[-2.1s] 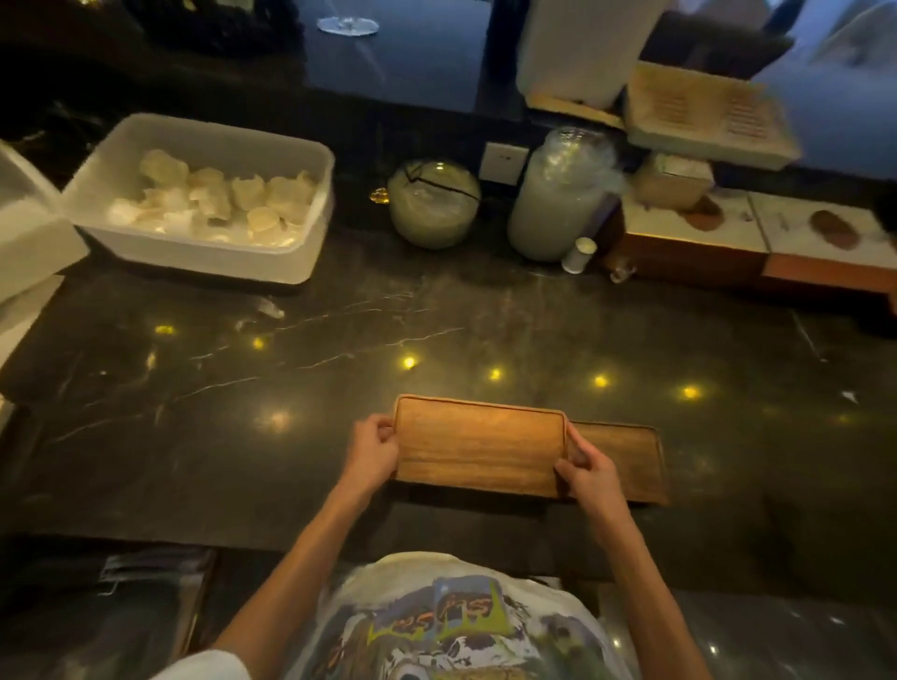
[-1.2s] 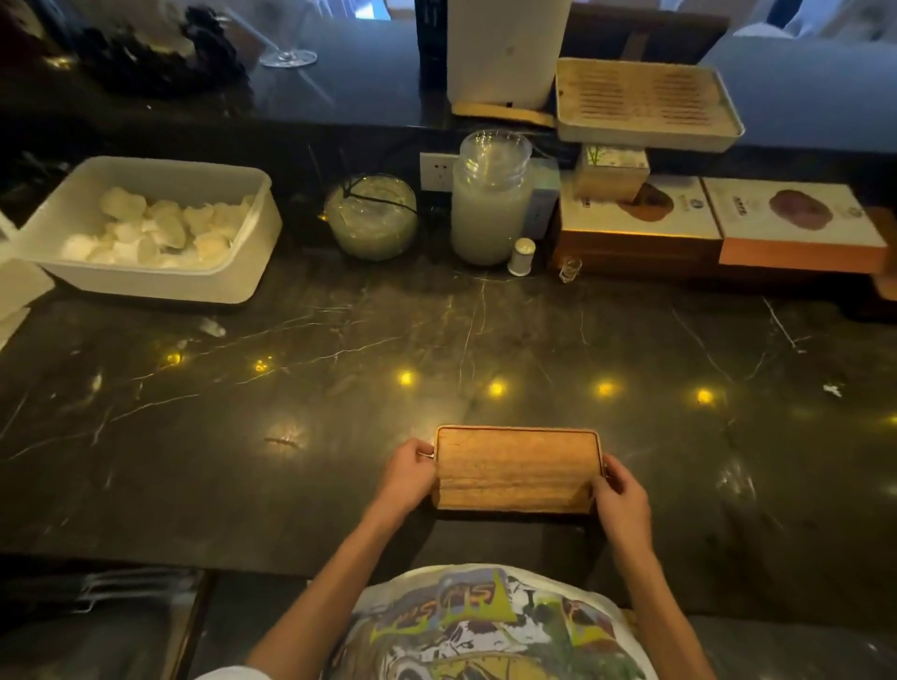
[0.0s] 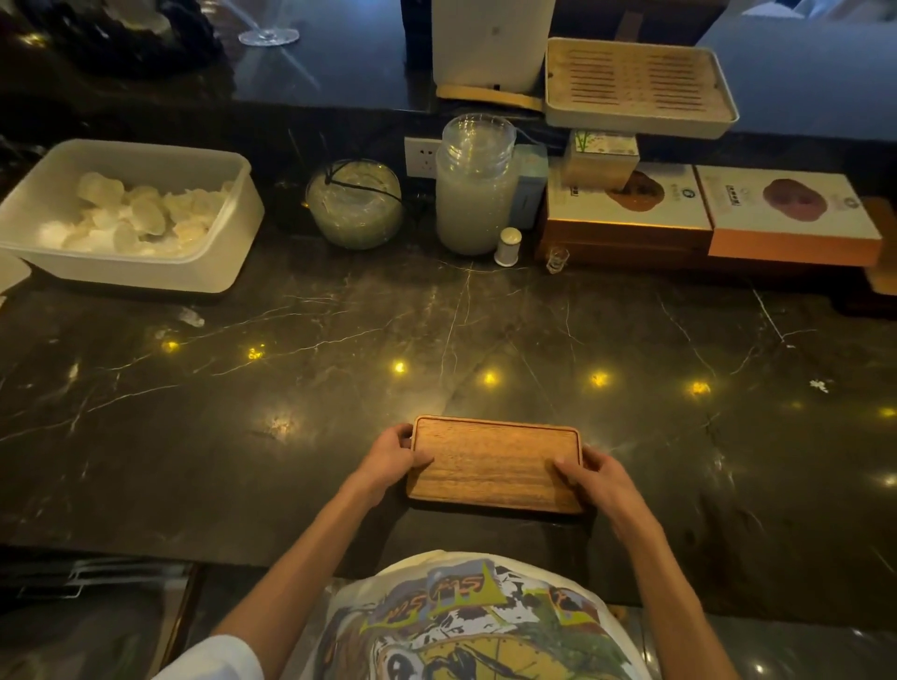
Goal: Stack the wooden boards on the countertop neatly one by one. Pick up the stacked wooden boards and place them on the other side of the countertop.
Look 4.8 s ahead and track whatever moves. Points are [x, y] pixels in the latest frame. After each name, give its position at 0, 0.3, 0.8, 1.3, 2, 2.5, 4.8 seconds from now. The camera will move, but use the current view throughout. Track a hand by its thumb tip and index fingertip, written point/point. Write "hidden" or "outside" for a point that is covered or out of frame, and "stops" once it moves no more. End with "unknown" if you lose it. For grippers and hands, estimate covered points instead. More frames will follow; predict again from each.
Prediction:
stack of wooden boards: hidden [504, 412] [502, 438] [493, 446] [499, 437] [493, 461] hidden
left hand: [431, 456]/[423, 429] [431, 436]/[422, 404] [437, 459]/[440, 423] [459, 464]/[459, 427] [442, 458]/[441, 415] [429, 435]/[421, 432] unknown
right hand: [554, 458]/[567, 446] [558, 451]/[579, 422] [550, 470]/[563, 435] [506, 466]/[538, 403] [551, 474]/[559, 432] [545, 440]/[553, 437] unknown

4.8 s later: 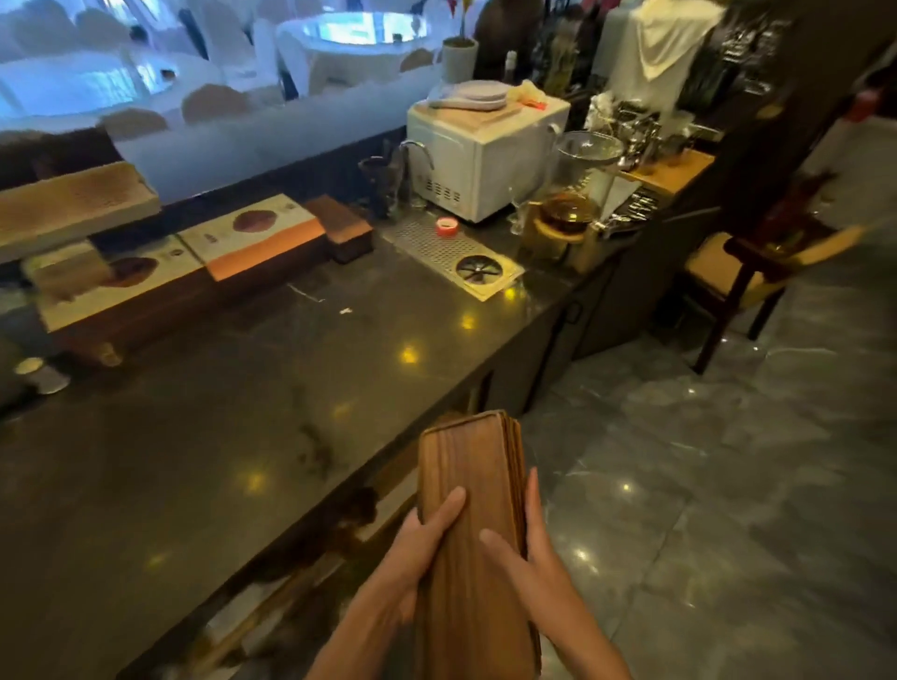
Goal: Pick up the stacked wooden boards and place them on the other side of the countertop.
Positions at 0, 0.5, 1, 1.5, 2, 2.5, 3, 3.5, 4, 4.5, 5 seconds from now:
rectangular wooden board: hidden hidden [455, 310] [450, 301] [447, 256] [380, 211] [329, 215] stops
stack of wooden boards: hidden hidden [446, 297] [437, 286] [449, 257] [382, 211] [331, 216] stops

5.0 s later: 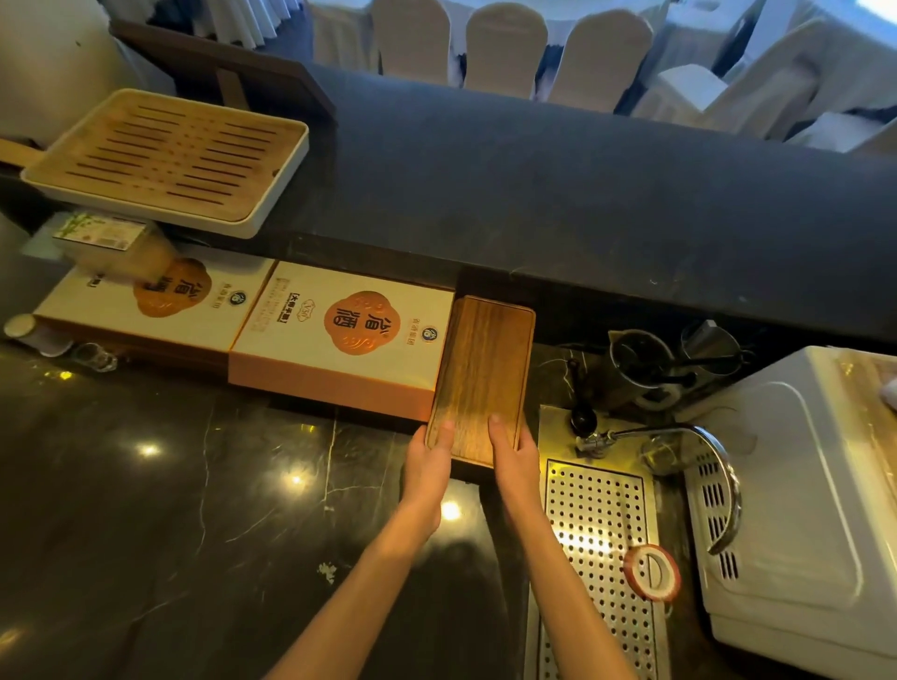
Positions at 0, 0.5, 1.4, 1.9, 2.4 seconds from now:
left hand: [452, 422]/[446, 420] [448, 437]/[418, 407] [451, 478]/[423, 442] [455, 483]/[448, 441] [439, 500]/[451, 435]
right hand: [492, 417]/[497, 405] [492, 428]/[517, 388] [521, 451]/[518, 444] [534, 458]/[515, 448] [480, 504]/[496, 444]

